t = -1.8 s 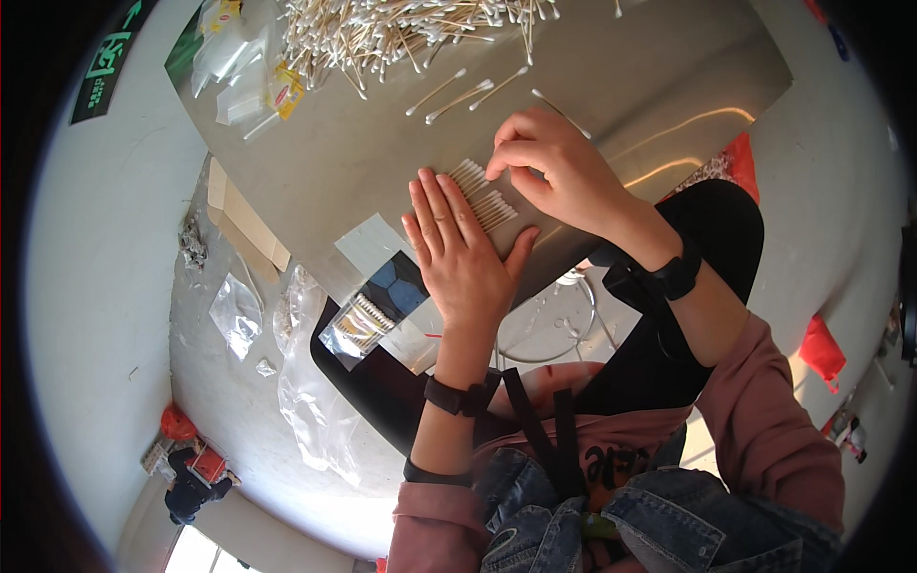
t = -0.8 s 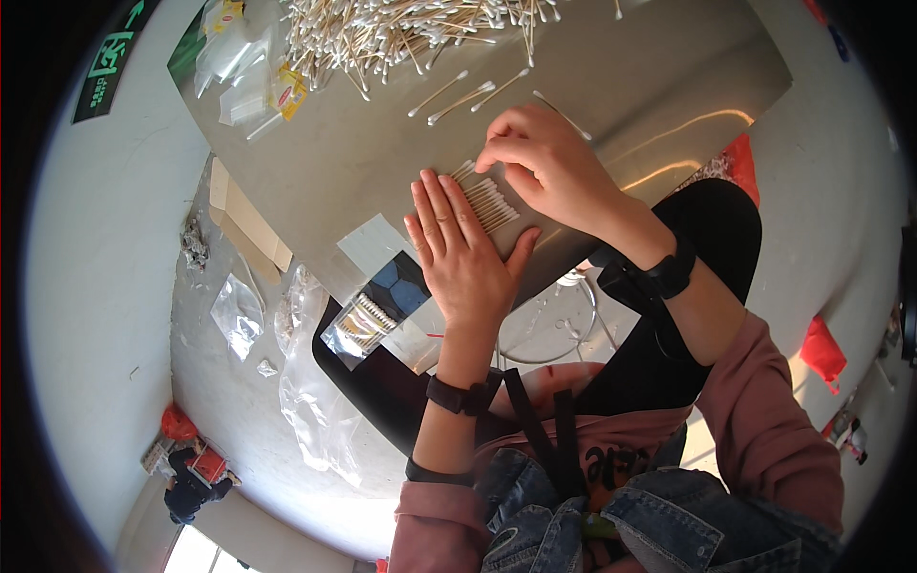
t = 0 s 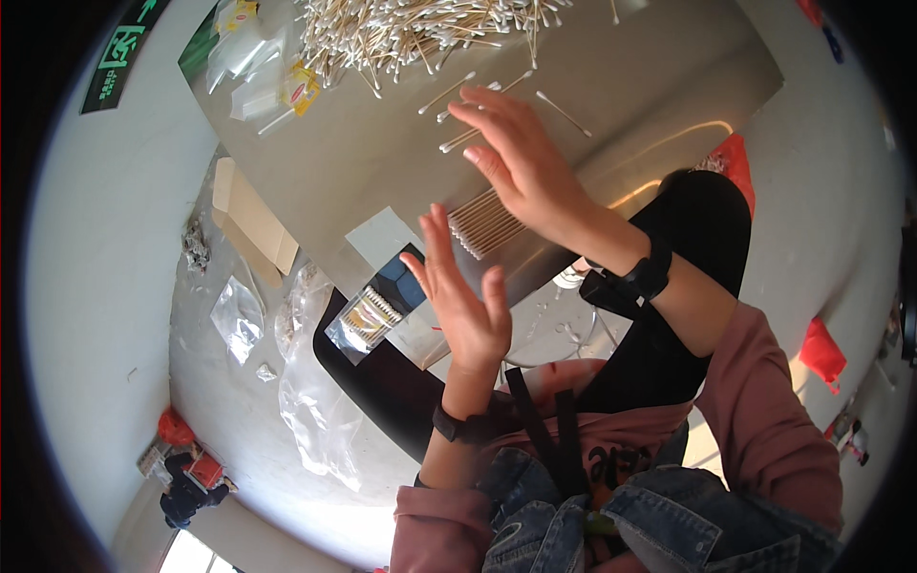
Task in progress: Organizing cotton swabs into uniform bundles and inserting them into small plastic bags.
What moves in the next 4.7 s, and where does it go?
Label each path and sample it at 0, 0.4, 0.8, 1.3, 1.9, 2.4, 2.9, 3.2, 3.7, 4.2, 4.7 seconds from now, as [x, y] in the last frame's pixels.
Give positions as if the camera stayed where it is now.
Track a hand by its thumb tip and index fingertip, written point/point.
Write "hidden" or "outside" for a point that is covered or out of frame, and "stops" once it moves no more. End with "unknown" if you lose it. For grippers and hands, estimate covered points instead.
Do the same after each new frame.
row of cotton swabs: [486, 223] [470, 230] [422, 262] [418, 265] [404, 281] [393, 293] [378, 305] [368, 314] [378, 308] [374, 312] hidden
small clear swab bag with yellow label: [362, 324] [362, 324] [362, 324] [374, 312] [394, 289] [396, 291] [386, 295] [381, 298] [384, 301] [380, 304] hidden
left hand: [513, 261]/[429, 211] [358, 310]/[343, 260] [366, 286]/[349, 236] [386, 313]/[343, 284] [356, 273]/[373, 288] [356, 273]/[373, 289] [359, 272]/[373, 287] [379, 295]/[349, 279] [409, 316]/[369, 282] [407, 313]/[369, 282] [388, 271]/[365, 247]
right hand: [465, 156]/[457, 112] [453, 193]/[418, 156] [399, 232]/[372, 198] [406, 225]/[374, 198] unknown

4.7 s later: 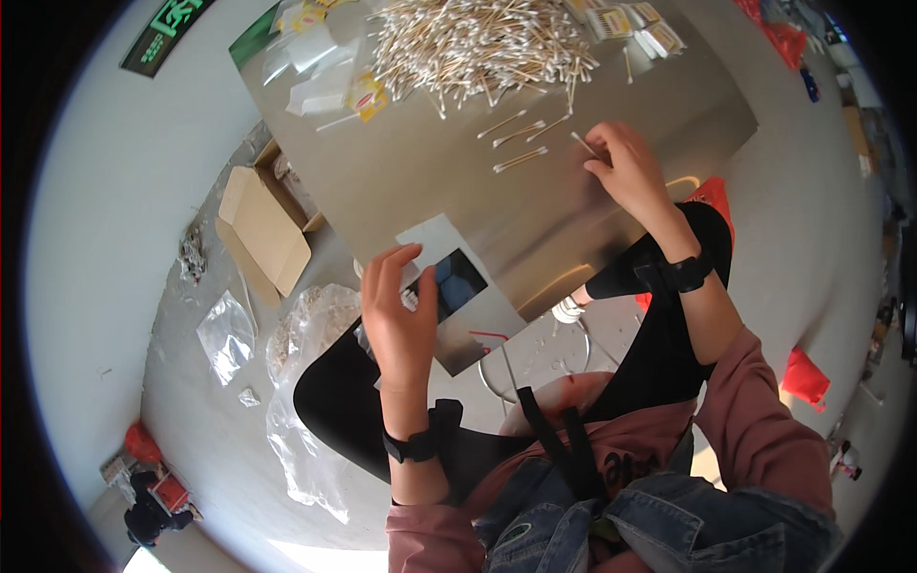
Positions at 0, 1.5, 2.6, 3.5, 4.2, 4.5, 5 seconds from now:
bunch of wooden cotton swabs: hidden [607, 137] [558, 165] [548, 181] [561, 175] stops
left hand: [433, 275]/[417, 248] [575, 174]/[577, 167] [539, 232]/[510, 180] [564, 258]/[516, 208] [518, 175]/[511, 152] [503, 160]/[501, 158] [518, 205]/[519, 198]
right hand: [590, 154]/[594, 136] [565, 173]/[562, 167] [542, 98]/[564, 82] [557, 178]/[558, 170] [764, 198]/[763, 190] [669, 131]/[654, 109] [557, 139]/[541, 118]

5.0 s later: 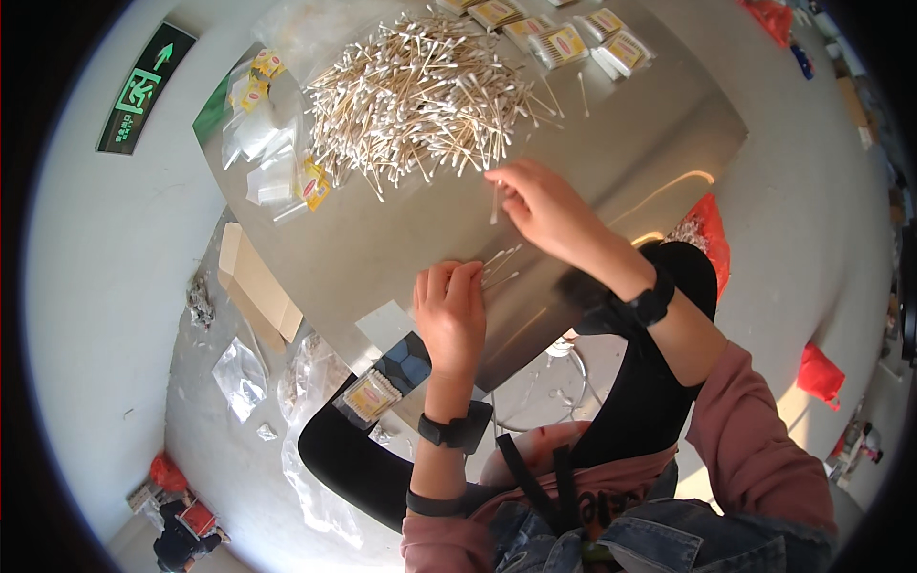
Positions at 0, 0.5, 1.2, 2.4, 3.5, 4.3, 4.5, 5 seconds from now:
bunch of wooden cotton swabs: [493, 271] [492, 269] [492, 269] [492, 269] [494, 262] [470, 257] [479, 285] [471, 252]
left hand: [475, 273]/[476, 266] [455, 246]/[442, 233] [435, 241]/[425, 225] [414, 284]/[413, 277] [523, 274]/[487, 221] [483, 337]/[475, 335] [474, 306]/[464, 299] [474, 276]/[437, 212]
right hand: [512, 197]/[492, 176] [543, 176]/[518, 155] [476, 234]/[478, 225] [489, 211]/[482, 209] [509, 210]/[513, 187] [552, 266]/[546, 267] [528, 251]/[526, 245] [514, 245]/[500, 229]

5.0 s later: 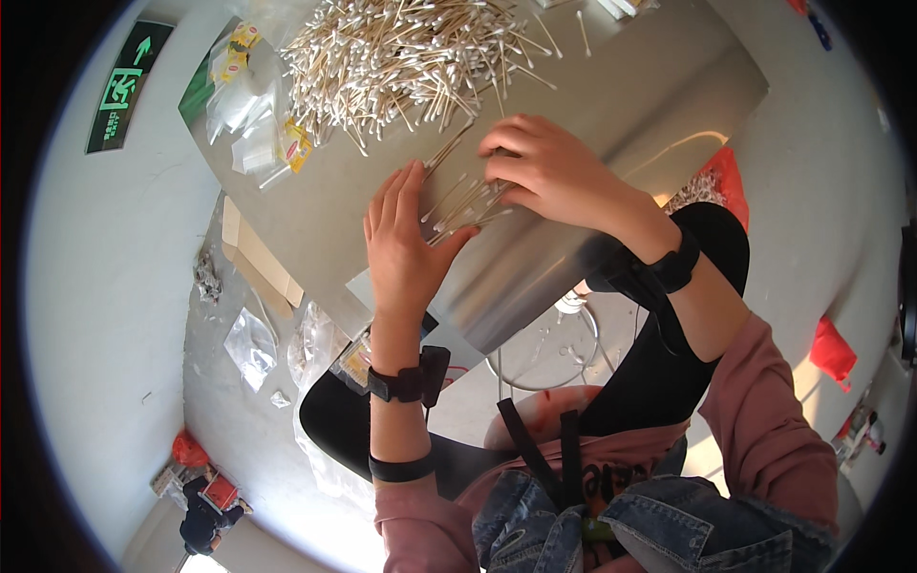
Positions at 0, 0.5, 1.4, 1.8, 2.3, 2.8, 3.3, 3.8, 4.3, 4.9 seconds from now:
bunch of wooden cotton swabs: [461, 205] [471, 194] [490, 207] [505, 229] [484, 206] stops
left hand: [468, 231]/[422, 164] [445, 218]/[444, 205] [508, 240]/[453, 190] [538, 261]/[472, 215] [525, 215]/[435, 178] [425, 245]/[363, 213] [394, 269]/[362, 236] [455, 225]/[446, 219] [454, 217]/[451, 212] [660, 248]/[660, 220]
right hand: [509, 196]/[492, 180] [533, 166]/[528, 161] [533, 110]/[530, 90] [497, 169]/[501, 171] [518, 153]/[513, 151] [512, 232]/[490, 161] [486, 208]/[488, 136] [529, 142]/[519, 113] [513, 149]/[503, 127] [473, 138]/[472, 122]

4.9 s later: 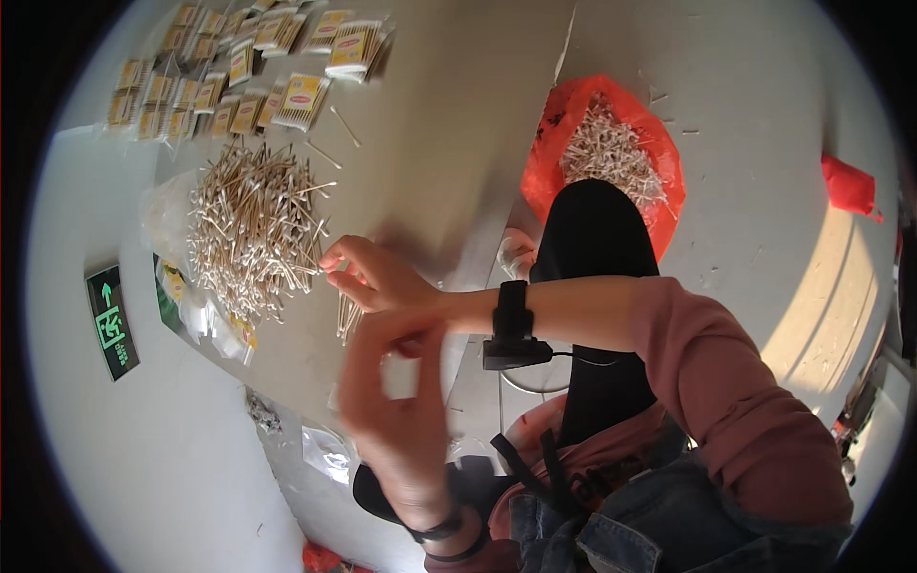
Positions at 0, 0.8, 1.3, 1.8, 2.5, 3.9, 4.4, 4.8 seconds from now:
bunch of wooden cotton swabs: [350, 312] [375, 301] [371, 317] [371, 317] [360, 312] [379, 311] stops
left hand: [445, 330]/[426, 311] [448, 298]/[365, 299] [400, 342]/[337, 344] [339, 390]/[325, 360] [303, 359]/[298, 321] [346, 308]/[344, 313] [333, 310]/[332, 312] [355, 307]/[351, 299]
right hand: [329, 279]/[326, 263] [358, 249]/[352, 242] [361, 254]/[356, 245] [364, 338]/[333, 278] [337, 301]/[328, 271] [346, 253]/[344, 246] stops

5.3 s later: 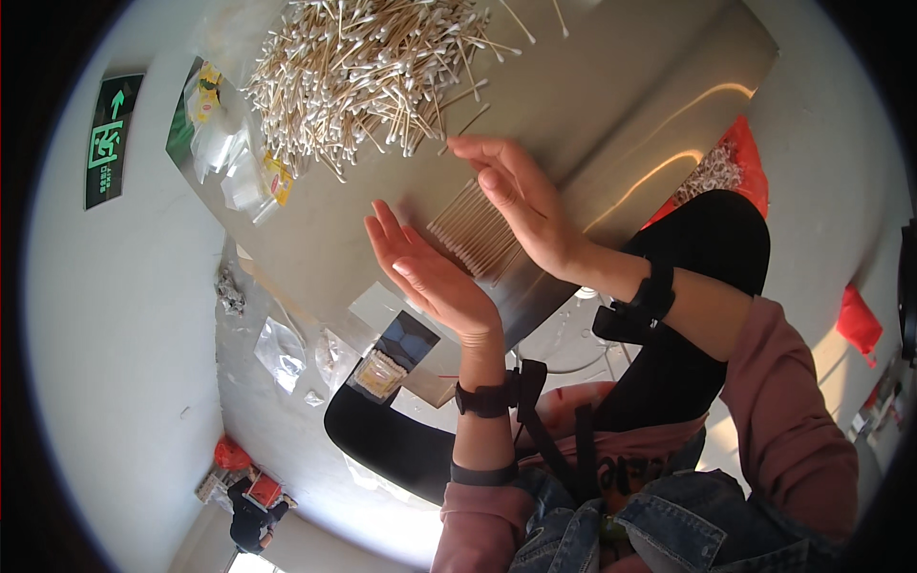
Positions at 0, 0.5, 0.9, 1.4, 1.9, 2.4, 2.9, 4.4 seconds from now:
left hand: [386, 262]/[365, 215] [524, 267]/[424, 226] [444, 260]/[390, 230] [545, 243]/[444, 208] [546, 242]/[448, 209] unknown
right hand: [478, 175]/[457, 147] [525, 136]/[485, 124] [500, 191]/[467, 168] [540, 180]/[525, 187] [546, 215]/[547, 231] [542, 207]/[543, 224] [536, 201]/[537, 219] [520, 189]/[510, 201]

